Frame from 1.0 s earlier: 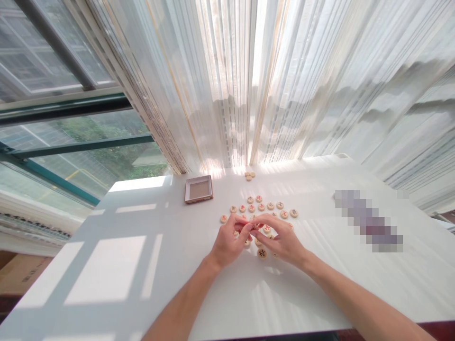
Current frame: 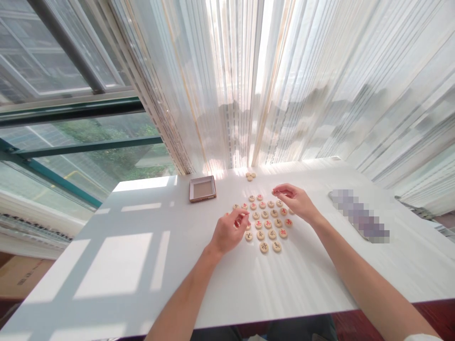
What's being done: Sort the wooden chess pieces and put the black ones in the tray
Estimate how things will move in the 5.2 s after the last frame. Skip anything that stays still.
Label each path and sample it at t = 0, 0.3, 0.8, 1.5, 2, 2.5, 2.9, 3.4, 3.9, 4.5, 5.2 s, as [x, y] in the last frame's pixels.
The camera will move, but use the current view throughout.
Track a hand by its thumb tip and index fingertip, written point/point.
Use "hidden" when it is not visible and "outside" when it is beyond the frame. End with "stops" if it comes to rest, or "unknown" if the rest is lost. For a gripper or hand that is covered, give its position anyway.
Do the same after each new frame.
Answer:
round wooden chess piece: [253, 175] [253, 175] [253, 175] [253, 175] [253, 175] [259, 176] [248, 214] [252, 218] stops
left hand: [247, 219]/[249, 216] [244, 217]/[246, 214] [244, 215]/[245, 213] [241, 213]/[244, 212] [240, 212]/[242, 210] [241, 214]/[244, 212] [247, 219]/[247, 214] [252, 222]/[250, 219] stops
right hand: [276, 193]/[274, 192] [267, 192]/[267, 191] [267, 195]/[268, 194] [262, 180]/[261, 180] [253, 177]/[252, 175] [259, 179]/[258, 176] [254, 215]/[249, 212] [258, 223]/[249, 218] [258, 227]/[249, 220] [258, 229]/[250, 219] [257, 229]/[251, 222]

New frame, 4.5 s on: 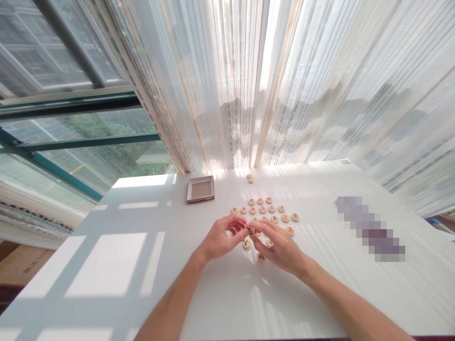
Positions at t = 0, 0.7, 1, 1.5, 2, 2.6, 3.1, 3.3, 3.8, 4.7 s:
right hand: [256, 238]/[247, 226] [255, 237]/[248, 230] [254, 233]/[250, 226] [257, 228]/[252, 218] [257, 229]/[250, 225] [253, 232]/[249, 224] [257, 229]/[250, 221] [256, 230]/[249, 221] [253, 237]/[248, 229] [253, 235]/[248, 225]

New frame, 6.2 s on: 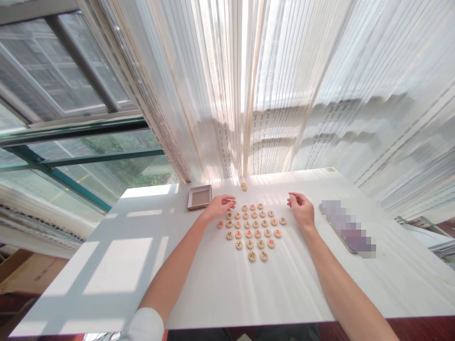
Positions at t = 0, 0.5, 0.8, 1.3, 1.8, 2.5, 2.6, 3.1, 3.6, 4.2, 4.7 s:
round wooden chess piece, red character: [245, 189] [245, 189] [245, 189] [245, 189] [245, 189] [244, 189] [244, 189] [242, 190] [247, 221] [243, 234] [244, 229]
left hand: [237, 203]/[236, 200] [239, 206]/[238, 204] [238, 207]/[236, 206] [239, 208]/[238, 207] [240, 196]/[240, 195] [247, 190]/[246, 190] [246, 190]/[246, 191] [244, 192]/[245, 190] [247, 225]/[252, 221] [249, 238]/[245, 233] [245, 231]/[248, 226]
right hand: [291, 196]/[289, 194] [290, 196]/[289, 194] [290, 196]/[289, 194] [291, 196]/[289, 194] [291, 196]/[289, 194] [289, 195]/[288, 195] [289, 196]/[287, 195] [289, 196]/[286, 195] [252, 228]/[245, 220] [243, 241]/[244, 239] [246, 236]/[244, 229]

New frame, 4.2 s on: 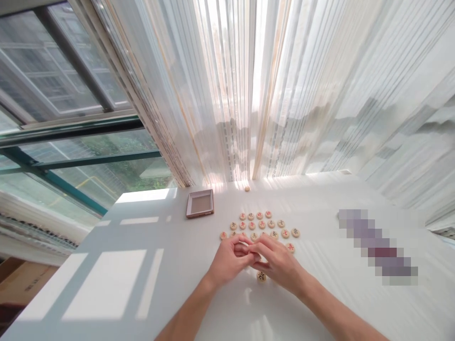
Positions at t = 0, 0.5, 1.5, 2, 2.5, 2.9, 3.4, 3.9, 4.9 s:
round wooden chess piece, red character: [251, 249] [251, 243] [249, 245] [252, 243] [252, 239] [253, 242] [255, 247] [253, 247] [250, 243]
left hand: [258, 254]/[252, 247] [253, 245]/[256, 239] [254, 247]/[246, 248] [251, 242]/[251, 240] [254, 246]/[253, 236] [256, 248]/[254, 237] [255, 253]/[258, 245] [257, 253]/[257, 245] [251, 243]/[251, 241]
right hand: [251, 257]/[251, 255] [254, 251]/[251, 243] [256, 254]/[248, 245] [258, 247]/[250, 235] [260, 244]/[250, 232] [259, 245]/[256, 240] [256, 246]/[259, 243] [257, 244]/[259, 248] [258, 244]/[254, 243]

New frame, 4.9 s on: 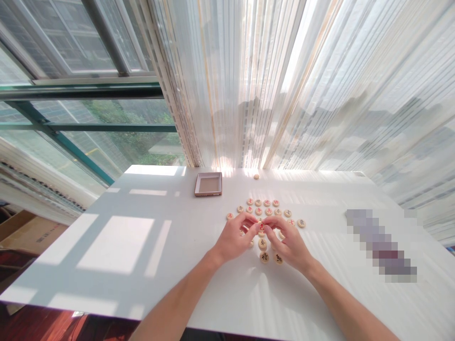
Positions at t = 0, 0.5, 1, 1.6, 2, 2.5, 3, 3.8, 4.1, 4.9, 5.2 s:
round wooden chess piece, red character: [260, 225] [257, 226] [262, 225] [261, 223] [261, 224] [263, 230] [262, 227] [272, 215] [271, 211] [257, 194] [257, 195]
left hand: [260, 226]/[260, 224] [262, 228]/[256, 226] [260, 224]/[268, 220] [261, 228]/[262, 217] [263, 231]/[263, 222] [263, 238]/[269, 231] [262, 234]/[265, 224] [244, 212]/[246, 211] [231, 199]/[232, 201] [220, 194]/[223, 199] [219, 194]/[223, 199]
right hand: [267, 227]/[263, 226] [263, 234]/[259, 226] [265, 231]/[258, 223] [264, 229]/[260, 221] [264, 228]/[262, 224] [261, 230]/[267, 231] [265, 227]/[262, 222] [276, 215]/[272, 211] [273, 212]/[273, 207] [255, 194]/[256, 194] [255, 195]/[258, 194]

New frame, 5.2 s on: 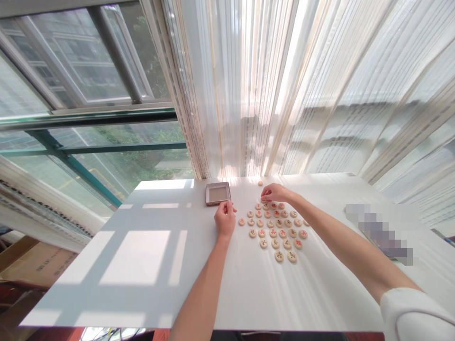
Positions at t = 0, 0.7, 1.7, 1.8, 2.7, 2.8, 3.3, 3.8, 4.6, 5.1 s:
round wooden chess piece: [260, 183] [260, 183] [261, 182] [261, 183] [269, 206] [268, 210] [270, 218] stops
left hand: [230, 201]/[233, 206] [230, 200]/[234, 206] [231, 200]/[234, 206] [231, 200]/[234, 206] [254, 214]/[255, 216] [258, 217]/[260, 218] [265, 225]/[268, 222] [266, 228]/[269, 219] [268, 228]/[269, 219] [271, 227]/[269, 220]
right hand: [262, 200]/[264, 200] [263, 199]/[265, 199] [260, 183]/[260, 180] [258, 183]/[258, 180] [271, 212]/[266, 207] [270, 216]/[265, 211] [274, 227]/[268, 216] [275, 225]/[273, 222] [276, 224]/[272, 221] [275, 224]/[270, 219]

